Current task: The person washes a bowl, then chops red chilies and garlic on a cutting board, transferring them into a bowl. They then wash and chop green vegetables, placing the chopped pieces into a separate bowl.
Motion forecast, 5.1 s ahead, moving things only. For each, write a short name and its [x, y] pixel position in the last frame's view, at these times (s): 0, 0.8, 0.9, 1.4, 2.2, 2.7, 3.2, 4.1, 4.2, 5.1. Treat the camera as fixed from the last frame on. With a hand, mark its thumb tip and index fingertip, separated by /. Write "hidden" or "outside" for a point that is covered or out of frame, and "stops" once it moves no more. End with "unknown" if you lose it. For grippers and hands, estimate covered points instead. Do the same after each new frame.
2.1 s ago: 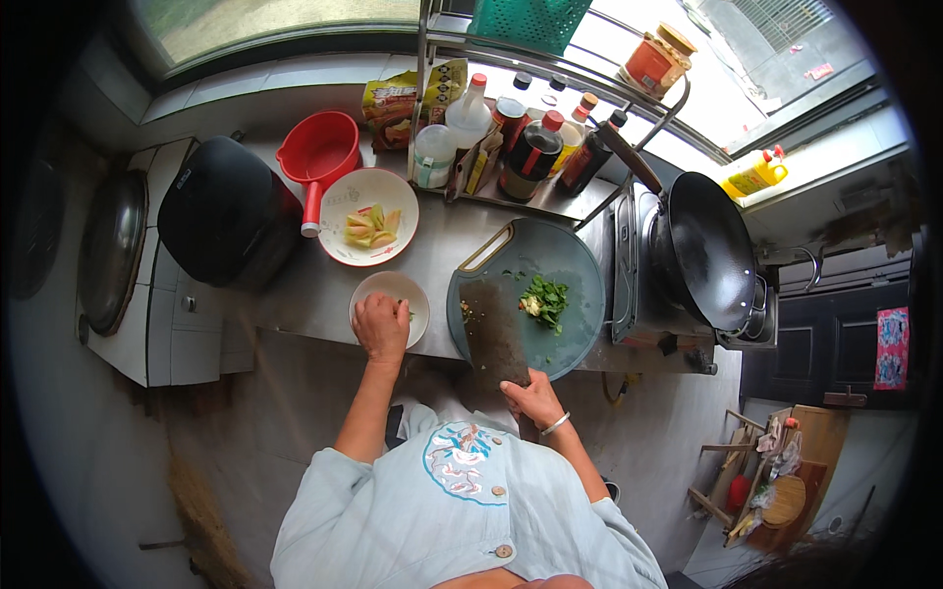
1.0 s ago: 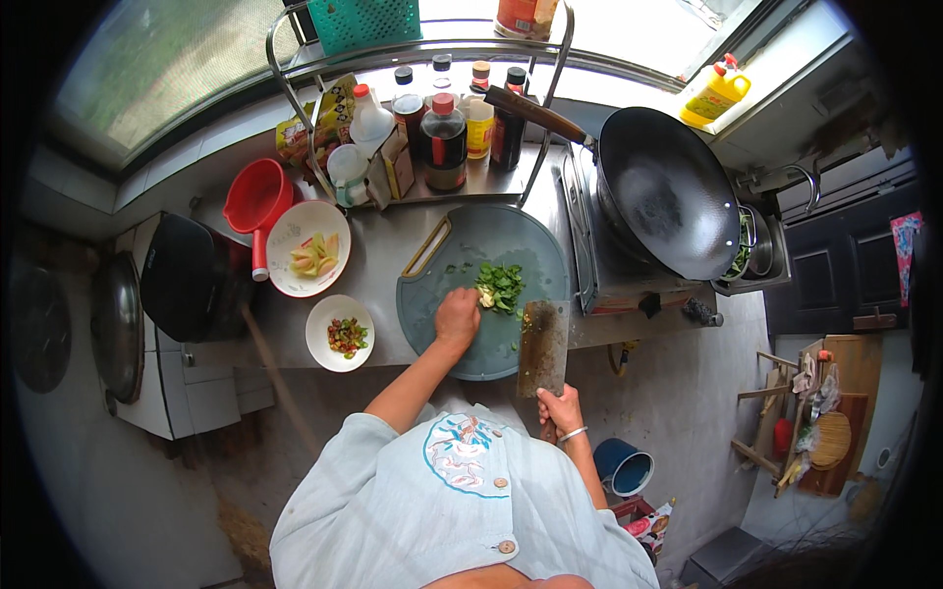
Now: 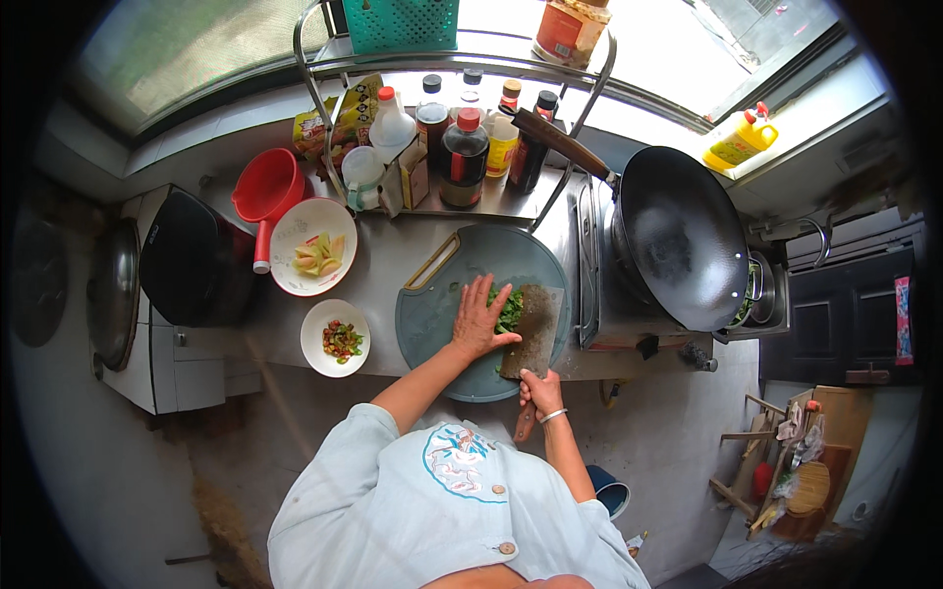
wooden-handled cleaver: [532, 342] [402, 306] [361, 294] [339, 262] [411, 339] [469, 355] [426, 336] [460, 381] stops
pile of chopped herbs and garlic: [507, 308] [390, 262] [348, 249] [340, 244] [327, 236] stops
left hand: [516, 336]/[509, 286] [414, 276]/[400, 252] [373, 256]/[359, 236] [346, 212]/[342, 210] [337, 223]/[331, 212] [316, 232]/[318, 207] [310, 258]/[311, 241] [451, 320]/[472, 293] [462, 324]/[481, 297] [571, 440]/[588, 430]
right hand: [521, 371]/[524, 375] [422, 345]/[430, 347] [390, 332]/[399, 333] [378, 299]/[388, 300] [433, 387]/[446, 385] [465, 394]/[479, 394] [440, 379]/[452, 365] [498, 492]/[503, 490] [497, 501]/[501, 499] [510, 550]/[507, 547]

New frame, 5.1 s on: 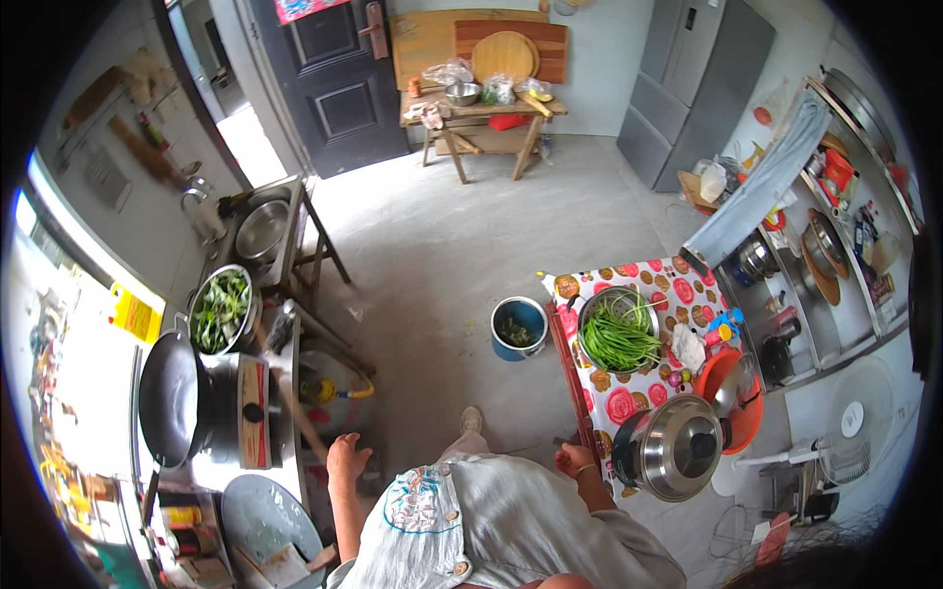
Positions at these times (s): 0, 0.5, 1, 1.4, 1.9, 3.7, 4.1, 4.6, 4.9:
large bunch of leafy green stalks: [617, 339] [617, 339] [617, 339] [619, 331] [626, 335] [630, 304] [643, 280] [623, 256] [581, 216]
left hand: [368, 453]/[357, 435] [464, 343]/[458, 333] [497, 323]/[490, 312] [592, 335]/[607, 307] [595, 350]/[610, 323] [600, 320]/[608, 306] [612, 304]/[616, 288] [586, 288]/[590, 271] [542, 257]/[546, 243]
right hand: [562, 443]/[560, 447] [610, 373]/[601, 370] [609, 365]/[598, 367] [601, 366]/[598, 368] [603, 334]/[594, 339] [598, 365]/[594, 366] [600, 354]/[569, 346] [609, 290]/[599, 290] [557, 254]/[553, 252]

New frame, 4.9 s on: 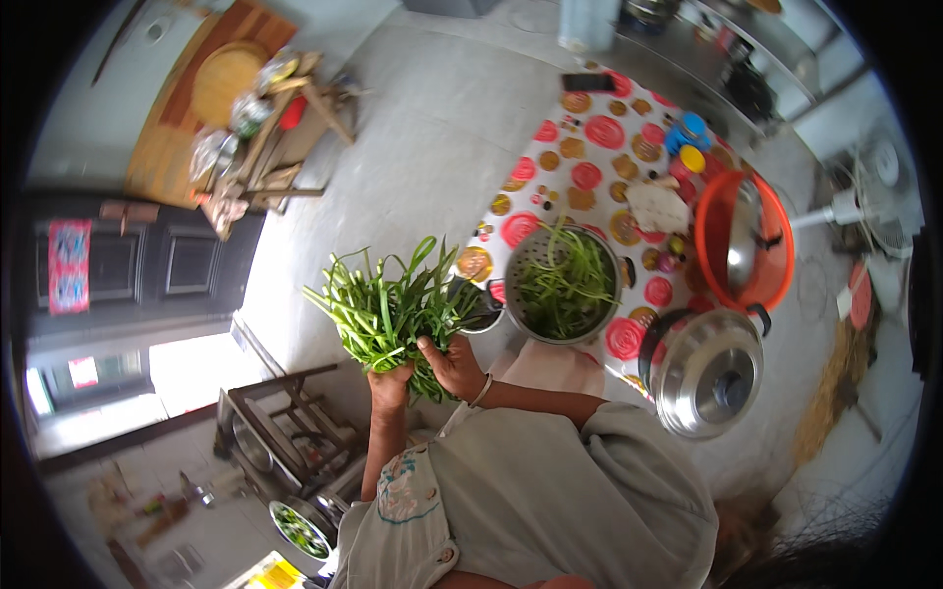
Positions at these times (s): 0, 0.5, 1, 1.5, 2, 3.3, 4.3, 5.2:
large bunch of leafy green stalks: [392, 317] [276, 400] [244, 512] [306, 518] [300, 521] [290, 518] stops
bundle of long green stems: [564, 280] [564, 280] [564, 280] [564, 280] [564, 280] [564, 280] [574, 277] [545, 295]
left hand: [412, 353]/[401, 331] [290, 435]/[271, 423] [254, 513]/[246, 515] [304, 511]/[308, 518] [310, 508]/[327, 523] [424, 430]/[416, 424] [575, 287]/[555, 264] [556, 300]/[547, 287]
right hand: [421, 342]/[416, 333] [289, 411]/[291, 401] [246, 505]/[249, 501] [302, 509]/[303, 500] [283, 510]/[275, 509] [595, 357]/[600, 356] [578, 292]/[586, 282] [581, 291]/[587, 278]

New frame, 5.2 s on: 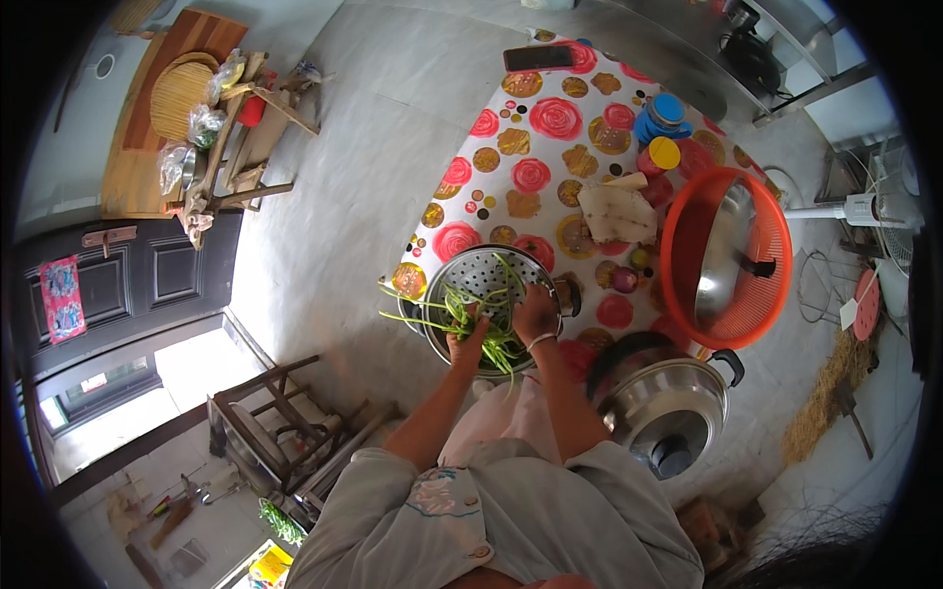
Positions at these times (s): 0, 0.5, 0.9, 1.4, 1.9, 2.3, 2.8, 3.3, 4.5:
bundle of long green stems: [469, 320] [468, 310] [475, 311] [476, 315] [448, 315] [389, 346] [335, 383] [313, 411] [283, 495]
left hand: [486, 320]/[476, 306] [485, 306]/[470, 297] [492, 312]/[468, 295] [493, 310]/[486, 300] [477, 310]/[466, 302] [417, 332]/[401, 326] [351, 367]/[340, 362] [329, 398]/[315, 396] [279, 489]/[272, 491]
right hand: [517, 306]/[525, 290] [490, 313]/[489, 311] [493, 315]/[487, 309] [494, 315]/[487, 304] [526, 343]/[534, 327] [518, 329]/[528, 318] [490, 317]/[511, 306] [487, 310]/[503, 310] [542, 299]/[547, 293]

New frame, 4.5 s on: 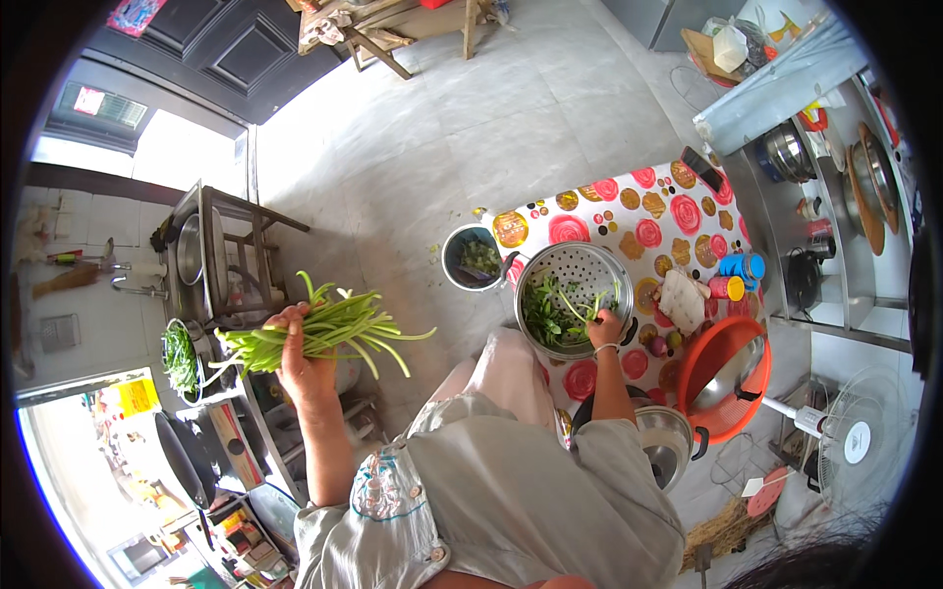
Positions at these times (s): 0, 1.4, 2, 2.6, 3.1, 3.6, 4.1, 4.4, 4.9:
bundle of long green stems: [306, 333] [280, 394] [276, 408] [280, 397] [284, 389] [290, 386] [296, 380] [294, 375] [293, 370]
small handful of green stems: [588, 311] [548, 281] [555, 273] [550, 279] [604, 300] [599, 311] [596, 309] [607, 297] [601, 302]
left hand: [296, 322]/[284, 320] [253, 393]/[246, 392] [246, 409]/[239, 409] [252, 399]/[244, 397] [255, 389]/[247, 387] [259, 385]/[251, 383] [265, 374]/[257, 372] [262, 371]/[256, 368] [263, 364]/[256, 362]
right hand: [588, 319]/[594, 317] [542, 287]/[546, 274] [546, 279]/[552, 280] [530, 274]/[542, 284] [587, 296]/[589, 300] [584, 308]/[583, 311] [582, 316]/[590, 321] [597, 306]/[606, 302] [591, 303]/[605, 301]

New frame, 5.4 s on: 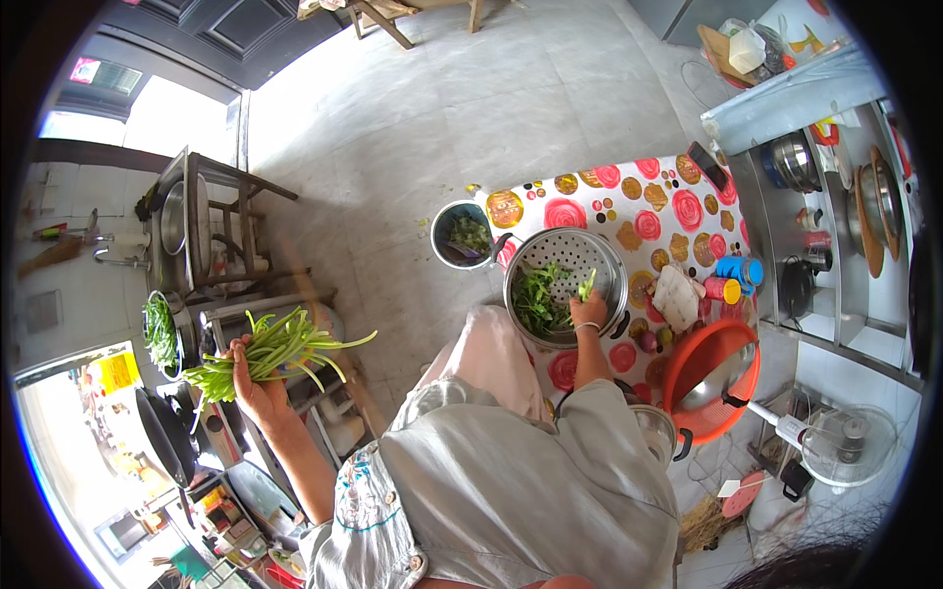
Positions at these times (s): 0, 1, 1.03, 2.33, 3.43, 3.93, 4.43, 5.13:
wooden-handled cleaver: hidden [285, 525] [285, 525] [285, 525] [248, 497] [253, 475] [251, 474] hidden
bundle of long green stems: [268, 356] [240, 510] [241, 516] [253, 543] [248, 527] [276, 488] [278, 491] [285, 492]
small handful of green stems: [585, 289] [320, 369] [305, 389] [257, 503] [257, 504] [257, 504] hidden hidden
left hand: [236, 352]/[230, 350] [230, 502]/[230, 505] [233, 509]/[232, 512] [248, 535]/[247, 535] [244, 522]/[240, 519] [271, 481]/[270, 483] [274, 475]/[267, 487] [281, 486]/[278, 487]
right hand: [574, 297]/[587, 296] [332, 351]/[329, 341] [317, 370]/[314, 360] [275, 488]/[264, 486] [274, 497]/[264, 489] [277, 474]/[267, 465] [270, 467]/[261, 461] [261, 484]/[256, 481]

